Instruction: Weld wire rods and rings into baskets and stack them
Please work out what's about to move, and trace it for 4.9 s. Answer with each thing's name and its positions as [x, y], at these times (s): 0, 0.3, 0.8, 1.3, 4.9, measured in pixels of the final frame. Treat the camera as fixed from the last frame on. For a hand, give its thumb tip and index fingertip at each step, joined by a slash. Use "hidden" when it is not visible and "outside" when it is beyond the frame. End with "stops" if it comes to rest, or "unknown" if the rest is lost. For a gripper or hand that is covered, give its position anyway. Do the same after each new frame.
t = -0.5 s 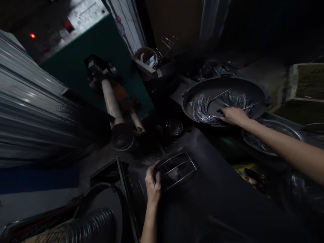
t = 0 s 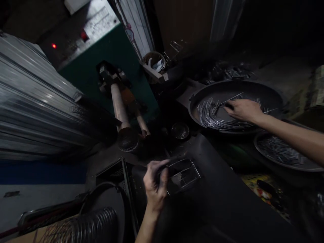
round wire basket: [181, 175] [181, 175] [181, 175] [181, 177] [156, 153]
curved wire handle rods: hidden [227, 100] [168, 136] [161, 142] [176, 120]
left hand: [164, 170]/[166, 163] [194, 159]/[195, 144] [172, 157]/[179, 157] [176, 186]/[154, 168] [181, 152]/[189, 155]
right hand: [222, 111]/[224, 109] [219, 94]/[222, 101] [163, 126]/[159, 133] [158, 153]/[155, 149] [174, 137]/[173, 139]

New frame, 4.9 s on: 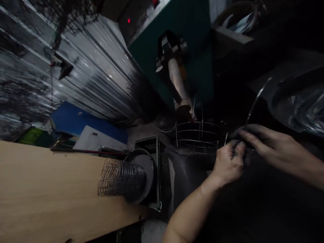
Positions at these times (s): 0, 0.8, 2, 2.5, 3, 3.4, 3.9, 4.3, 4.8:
round wire basket: [201, 138] [195, 134] [239, 186] [226, 187] [226, 184] [231, 184] [231, 190] [229, 185] [213, 157]
curved wire handle rods: [255, 105] [186, 112] [229, 110] [233, 137] [237, 135] [240, 142] [231, 140] [234, 134] [209, 114]
left hand: [246, 146]/[256, 154] [184, 136]/[168, 124] [236, 202]/[240, 189] [235, 156]/[245, 156] [247, 156]/[259, 159] [247, 155]/[263, 162] [229, 151]/[234, 158] [222, 206]/[224, 186] [211, 160]/[199, 143]
right hand: [241, 126]/[237, 129] [190, 111]/[190, 111] [254, 135]/[259, 121] [216, 128]/[213, 128] unknown

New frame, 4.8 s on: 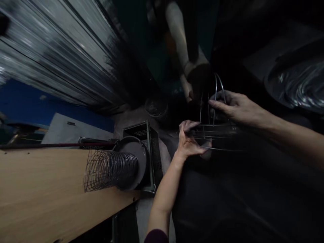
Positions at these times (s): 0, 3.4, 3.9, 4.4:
round wire basket: [218, 137] [255, 136] [288, 219] [259, 227]
curved wire handle rods: [218, 86] [256, 99] [278, 129] [243, 136]
left hand: [212, 141]/[200, 123] [237, 125]/[241, 135] [226, 141]/[222, 153] [207, 145]/[209, 137]
right hand: [205, 102]/[209, 103] [258, 150]/[237, 151] outside/[295, 129] [277, 152]/[272, 153]

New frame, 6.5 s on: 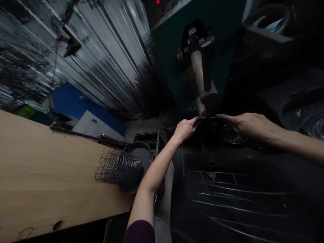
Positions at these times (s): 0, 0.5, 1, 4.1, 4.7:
round wire basket: [238, 202] [244, 203] [244, 198] [192, 138] [191, 139]
curved wire handle rods: [209, 117] [210, 117] [208, 116] [218, 123] [217, 120]
left hand: [199, 123]/[201, 120] [200, 122]/[201, 120] [198, 121]/[198, 122] [175, 136]/[179, 136] [176, 133]/[181, 133]

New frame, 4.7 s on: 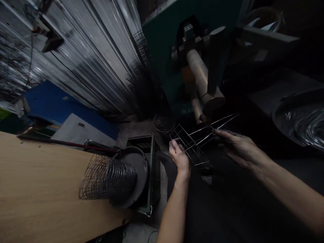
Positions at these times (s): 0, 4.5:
round wire basket: [190, 147] [199, 154]
curved wire handle rods: [218, 126] [239, 137]
left hand: [172, 139]/[178, 139] [179, 148]/[184, 149]
right hand: [214, 131]/[214, 129] [275, 156]/[274, 155]

